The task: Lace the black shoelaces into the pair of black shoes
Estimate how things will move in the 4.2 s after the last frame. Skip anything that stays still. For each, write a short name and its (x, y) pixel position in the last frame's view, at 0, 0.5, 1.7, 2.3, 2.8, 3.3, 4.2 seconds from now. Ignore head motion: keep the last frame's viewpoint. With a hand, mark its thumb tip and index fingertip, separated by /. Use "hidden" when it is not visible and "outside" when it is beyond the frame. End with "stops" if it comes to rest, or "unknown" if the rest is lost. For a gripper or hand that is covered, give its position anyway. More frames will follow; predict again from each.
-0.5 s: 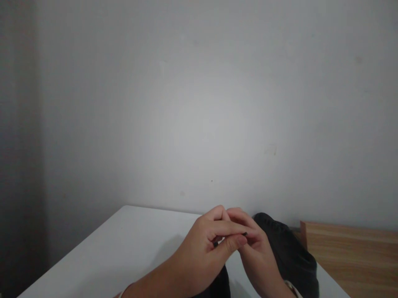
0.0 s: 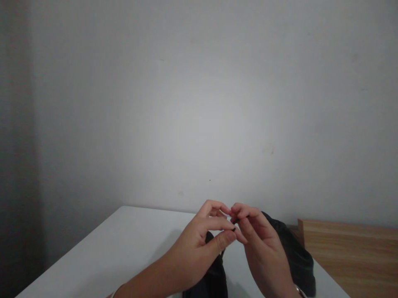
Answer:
black shoelace: (224, 248) (217, 257) (213, 258) (212, 258) (211, 257) (211, 260) (213, 245)
left hand: (239, 230)/(248, 244) (187, 227)/(188, 240) (192, 265)/(192, 272) (194, 267)/(202, 267) (189, 264)/(196, 273) (194, 280)/(209, 275) (217, 228)/(214, 234)
right hand: (243, 220)/(239, 219) (266, 229)/(256, 227) (228, 266)/(228, 274) (227, 267)/(221, 271) unknown

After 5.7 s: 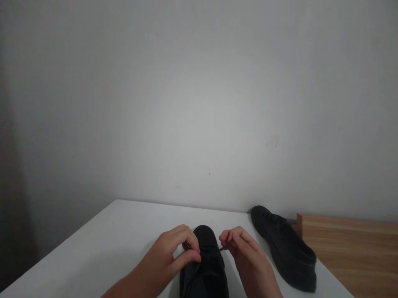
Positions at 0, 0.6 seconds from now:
black shoelace: (209, 253) (205, 265)
left hand: (201, 252)/(198, 260) (211, 256)/(203, 263)
right hand: (234, 234)/(228, 245) (211, 262)/(206, 265)

